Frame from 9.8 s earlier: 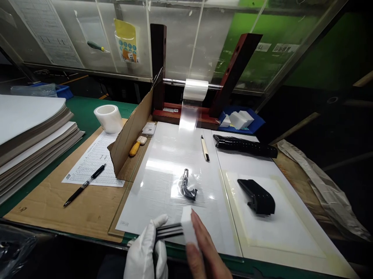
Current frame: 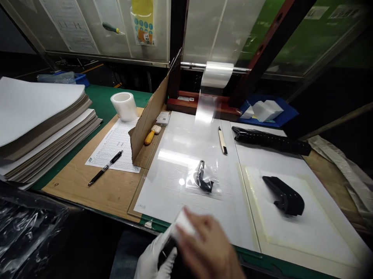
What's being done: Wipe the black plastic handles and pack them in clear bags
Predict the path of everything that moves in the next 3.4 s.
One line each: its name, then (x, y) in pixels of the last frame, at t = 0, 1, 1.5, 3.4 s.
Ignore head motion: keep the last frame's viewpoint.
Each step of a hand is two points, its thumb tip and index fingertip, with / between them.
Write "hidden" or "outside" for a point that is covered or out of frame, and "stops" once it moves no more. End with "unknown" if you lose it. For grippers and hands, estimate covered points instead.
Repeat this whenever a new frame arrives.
white wiping pad: (184, 225) (195, 213) (173, 222) (210, 235)
black plastic handle: (167, 250) (172, 238) hidden (182, 222)
right hand: (184, 240)/(176, 220) (189, 232)/(180, 218) (183, 235)/(171, 218) (205, 233)/(198, 212)

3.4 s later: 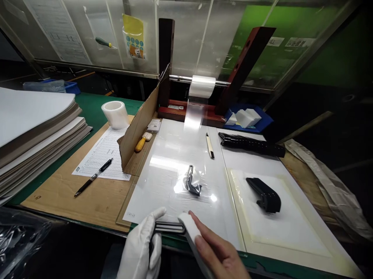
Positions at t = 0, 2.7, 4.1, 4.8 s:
white wiping pad: (194, 236) (171, 223) (156, 167) (156, 167)
black plastic handle: (169, 227) (153, 250) (226, 224) (340, 268)
left hand: (160, 216)/(165, 214) (174, 239)/(176, 227) (239, 208)/(238, 219) outside
right hand: (190, 235)/(184, 216) (170, 246)/(158, 228) outside/(270, 278) (299, 269)/(289, 262)

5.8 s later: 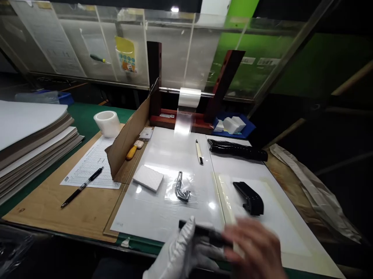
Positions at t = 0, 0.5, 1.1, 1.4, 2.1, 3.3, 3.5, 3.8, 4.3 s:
black plastic handle: (204, 233) (187, 173) (186, 185) stops
cream utility knife: (199, 152) (199, 152) (199, 152) (199, 152) (199, 152) (196, 148) (208, 150) (197, 149) (200, 153)
clear plastic film sheet: (181, 174) (181, 174) (182, 183) (183, 195) (184, 195) (183, 194) stops
left hand: (200, 217)/(216, 232) (169, 201)/(171, 194) (167, 197)/(167, 204) (182, 189)/(181, 190) (190, 189)/(188, 179) (177, 151)/(178, 146) (181, 150)/(181, 144) (182, 149)/(182, 144) (185, 168)/(189, 169)
right hand: (227, 245)/(222, 234) (176, 158)/(178, 161) (194, 204)/(191, 209) (196, 221)/(193, 227) (206, 176)/(202, 175) (198, 147)/(193, 151) (214, 153)/(206, 151) (191, 158)/(193, 160) (197, 173)/(199, 163)

